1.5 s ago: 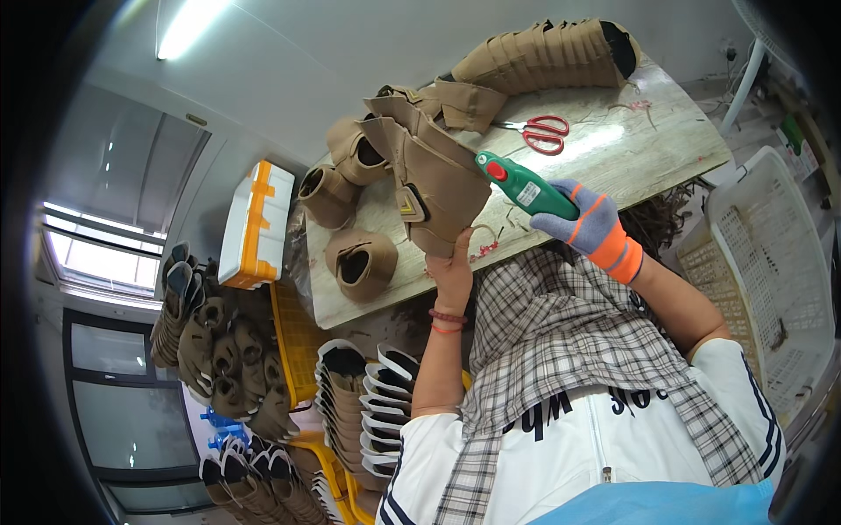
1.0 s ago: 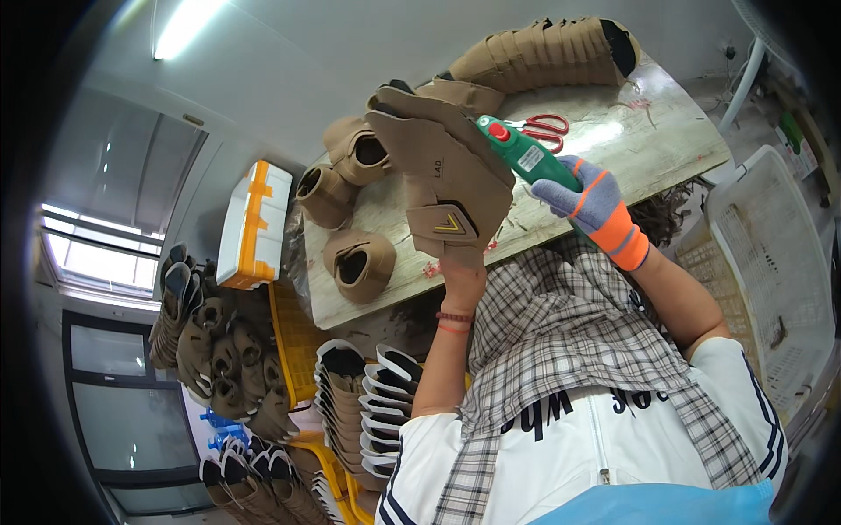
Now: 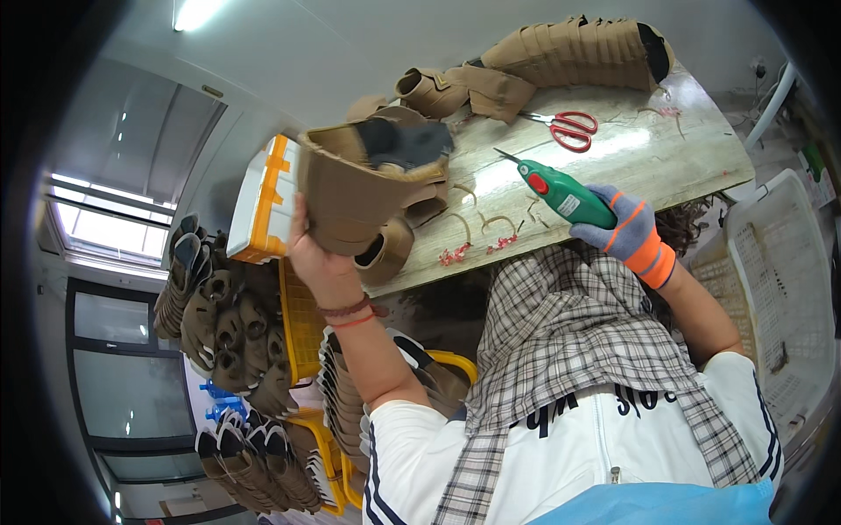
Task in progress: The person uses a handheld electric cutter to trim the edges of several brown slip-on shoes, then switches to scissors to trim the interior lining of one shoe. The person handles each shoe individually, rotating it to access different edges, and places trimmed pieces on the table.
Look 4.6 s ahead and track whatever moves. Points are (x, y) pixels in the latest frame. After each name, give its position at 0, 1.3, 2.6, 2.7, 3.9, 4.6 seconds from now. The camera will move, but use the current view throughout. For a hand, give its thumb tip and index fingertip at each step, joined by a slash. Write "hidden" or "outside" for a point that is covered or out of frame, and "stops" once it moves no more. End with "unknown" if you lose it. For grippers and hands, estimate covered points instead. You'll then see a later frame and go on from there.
green electric cutter: (568, 197) (574, 210) (552, 155) (553, 152) (630, 189) (596, 204)
brown shoe upper: (361, 190) (457, 175) (458, 151) (460, 154) (376, 182) (376, 182)
brown shoe upper: (497, 93) (497, 93) (497, 93) (497, 93) (503, 94) (443, 168)
left hand: (292, 200)/(304, 178) (399, 166)/(416, 150) (491, 213)/(492, 203) (489, 219)/(491, 209) (483, 99)/(485, 94) (382, 167)/(399, 152)
right hand: (574, 231)/(584, 189) (584, 245)/(592, 195) (560, 190)/(564, 175) (561, 185)/(565, 172) (630, 211)/(637, 203) (604, 232)/(615, 196)

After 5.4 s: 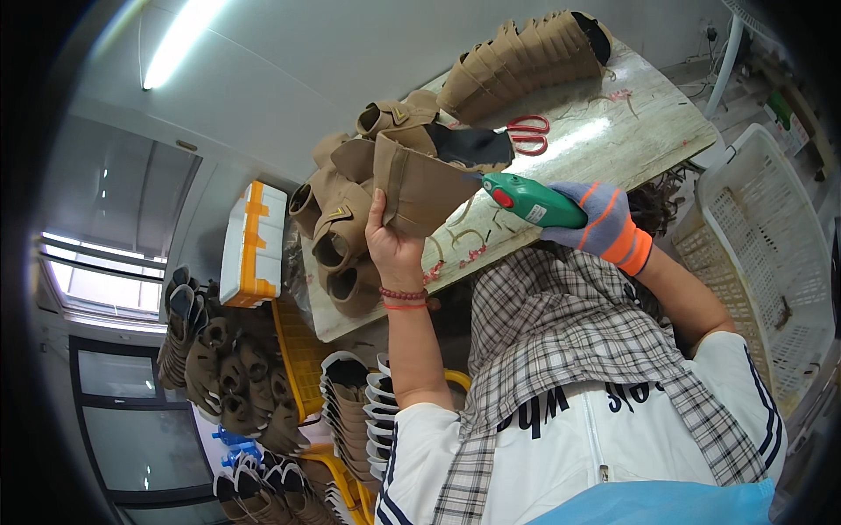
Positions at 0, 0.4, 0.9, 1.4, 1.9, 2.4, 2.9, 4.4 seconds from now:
green electric cutter: (534, 202) (514, 180) (518, 173) (535, 136) (586, 159) (597, 170) (578, 166) (500, 217)
brown shoe upper: (423, 184) (413, 163) (427, 146) (466, 129) (389, 72) (426, 133) stops
brown shoe upper: hidden hidden hidden hidden hidden hidden (455, 139) (369, 182)
brown shoe upper: (459, 94) (459, 94) (459, 94) (459, 94) (459, 94) (470, 93) (438, 152) (366, 235)
brown shoe upper: hidden hidden hidden hidden hidden hidden (467, 118) (501, 175)
brown shoe upper: hidden hidden hidden hidden hidden hidden (487, 112) (515, 143)
brown shoe upper: hidden hidden hidden hidden hidden hidden (505, 99) (521, 122)
stack of nested brown shoe uppers: (532, 62) (532, 62) (532, 62) (532, 62) (532, 62) (536, 52) (549, 57) (549, 57)
left hand: (376, 195)/(386, 173) (418, 202)/(408, 182) (454, 196)/(452, 187) (480, 198)/(475, 182) (425, 108)/(421, 104) (481, 112)/(478, 101) (445, 172)/(443, 160) (305, 246)/(317, 225)
right hand: (545, 235)/(549, 191) (523, 216)/(533, 177) (525, 207)/(536, 172) (541, 166)/(546, 150) (586, 180)/(593, 173) (598, 191)/(604, 183) (582, 191)/(591, 175) (519, 252)/(520, 195)

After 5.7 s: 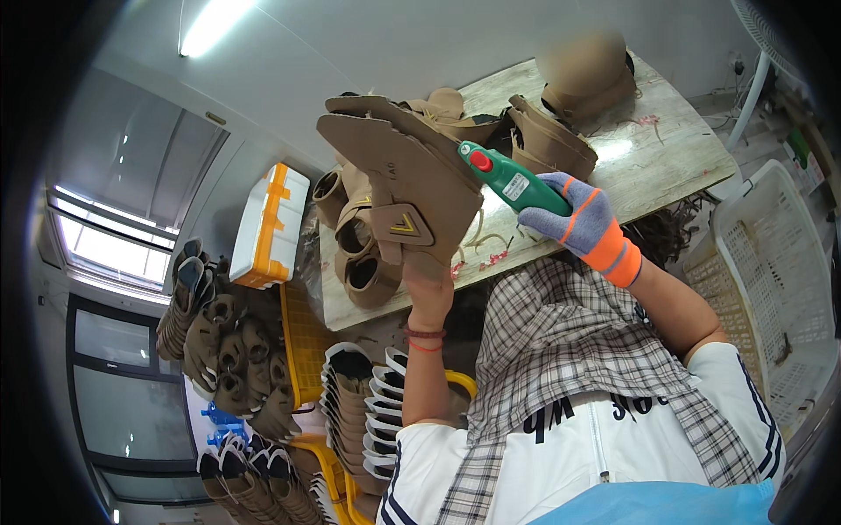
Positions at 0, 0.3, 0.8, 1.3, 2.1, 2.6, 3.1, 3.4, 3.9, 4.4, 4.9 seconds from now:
green electric cutter: (513, 182) (525, 152) (528, 164) (564, 146) (577, 219) (551, 223) (520, 204) (522, 193) (524, 154) (605, 159) (605, 197)
brown shoe upper: (420, 131) (457, 125) (438, 114) (377, 60) (423, 105) (423, 105) (423, 105) (423, 105) hidden hidden hidden
brown shoe upper: (414, 190) (447, 193) (440, 176) (369, 97) (429, 190) (434, 191) (414, 175) (423, 171) (444, 163) (413, 101) (413, 101)
brown shoe upper: (548, 175) (548, 175) (548, 175) (548, 175) (548, 175) (548, 175) (548, 175) (548, 175) (548, 175) (548, 175) (529, 175)
left hand: (448, 256)/(448, 242) (459, 265)/(463, 250) (457, 250)/(461, 243) (386, 127)/(369, 122) (363, 180)/(374, 165) (372, 185)/(386, 167) (401, 213)/(385, 185) (436, 207)/(428, 192) (464, 231)/(470, 214) (420, 149)/(417, 145) (519, 197)/(516, 185)
right hand: (521, 220)/(531, 185) (532, 188)/(537, 169) (534, 191)/(536, 176) (567, 175)/(573, 165) (586, 251)/(595, 204) (559, 259)/(567, 208) (529, 244)/(537, 196) (528, 232)/(537, 188) (531, 187)/(533, 171) (608, 185)/(611, 176) (607, 223)/(614, 207)

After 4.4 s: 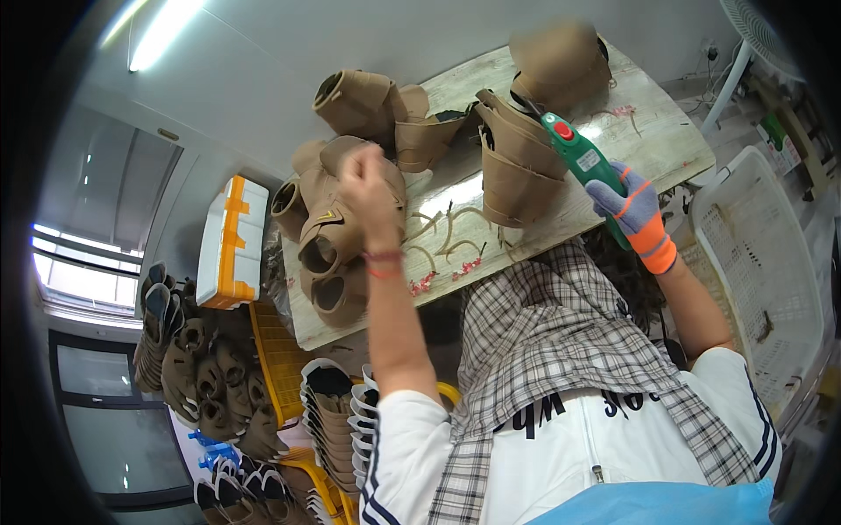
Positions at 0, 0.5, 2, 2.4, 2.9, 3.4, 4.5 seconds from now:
green electric cutter: (583, 157) (582, 196) (565, 208) (547, 214) (506, 221) (506, 210) (574, 217)
brown shoe upper: (516, 192) (506, 194) (459, 217) (378, 226) (412, 237) (405, 221) (419, 185)
brown shoe upper: (520, 154) (514, 153) (482, 156) (474, 273) stops
brown shoe upper: (520, 127) (521, 127) (541, 177) stops
left hand: (378, 155)/(375, 151) (489, 201)/(485, 187) (430, 226)/(420, 208) (353, 247)/(340, 230) (399, 244)/(380, 222) (440, 255)/(434, 247) (332, 168)/(353, 149)
right hand: (588, 186)/(589, 175) (586, 225)/(591, 206) (572, 242)/(577, 210) (556, 248)/(558, 217) (520, 263)/(522, 215) (517, 251)/(519, 210) (583, 251)/(591, 202)

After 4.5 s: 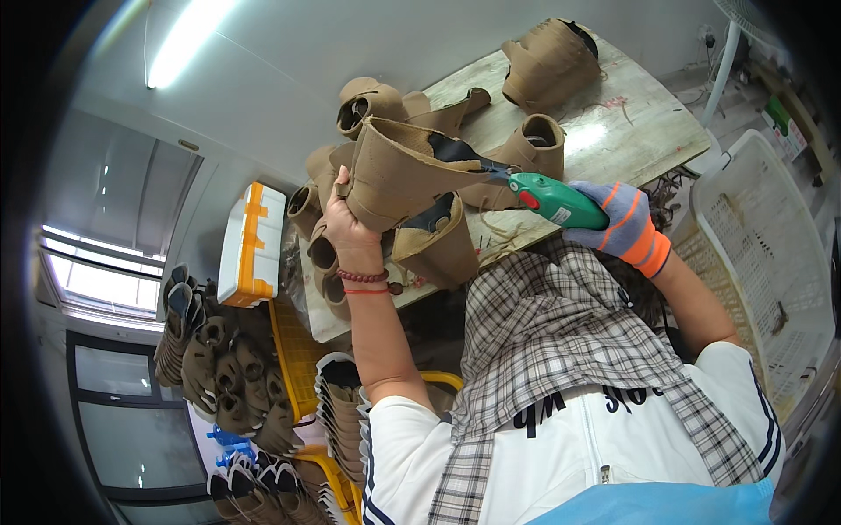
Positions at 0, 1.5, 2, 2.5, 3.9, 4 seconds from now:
green electric cutter: (559, 202) (582, 168) (565, 203) (549, 209) (489, 186) (489, 178)
brown shoe upper: (401, 175) (408, 76) (459, 72) stops
brown shoe upper: (435, 245) (435, 245) (428, 231) (390, 222) (399, 172) (401, 170)
left hand: (340, 169)/(357, 151) (379, 110)/(372, 107) (428, 265)/(441, 253) (335, 229)/(349, 209) (417, 215)/(405, 194) (431, 213)/(426, 202)
right hand: (569, 234)/(574, 187) (585, 199)/(592, 177) (572, 231)/(579, 204) (560, 240)/(565, 196) (498, 224)/(506, 179) (498, 217)/(506, 174)

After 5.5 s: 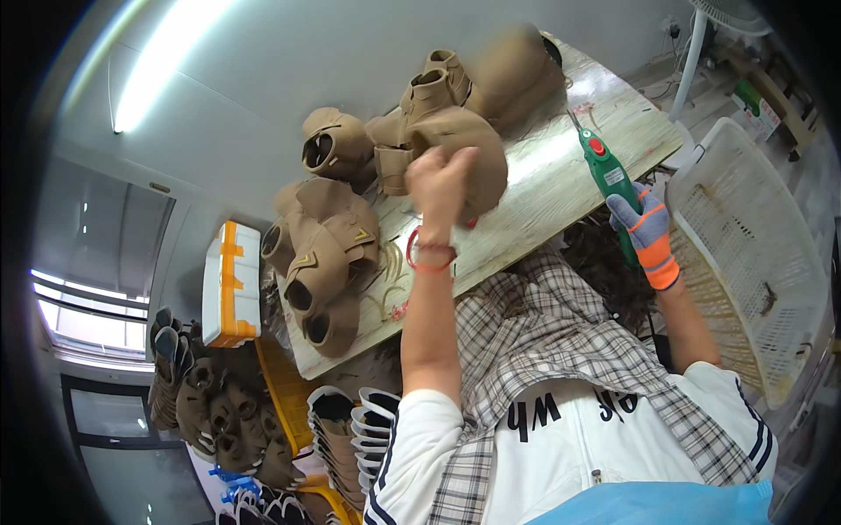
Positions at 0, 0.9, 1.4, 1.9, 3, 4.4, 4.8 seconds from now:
green electric cutter: (610, 172) (552, 235) (543, 255) (516, 244) (525, 170) (569, 213) (540, 223)
brown shoe upper: (463, 160) (390, 243) (411, 235) (408, 216) (430, 186) (383, 108) (383, 108)
brown shoe upper: hidden hidden hidden hidden hidden (463, 177) (443, 186)
left hand: (468, 157)/(462, 157) (349, 267)/(360, 242) (365, 258)/(377, 230) (412, 259)/(389, 231) (437, 256)/(440, 233) (460, 210)/(454, 194) (452, 228)/(444, 215)
right hand: (608, 198)/(611, 189) (569, 264)/(570, 216) (565, 284)/(557, 233) (533, 277)/(529, 231) (530, 200)/(531, 187) (571, 242)/(581, 212) (545, 260)/(552, 223)

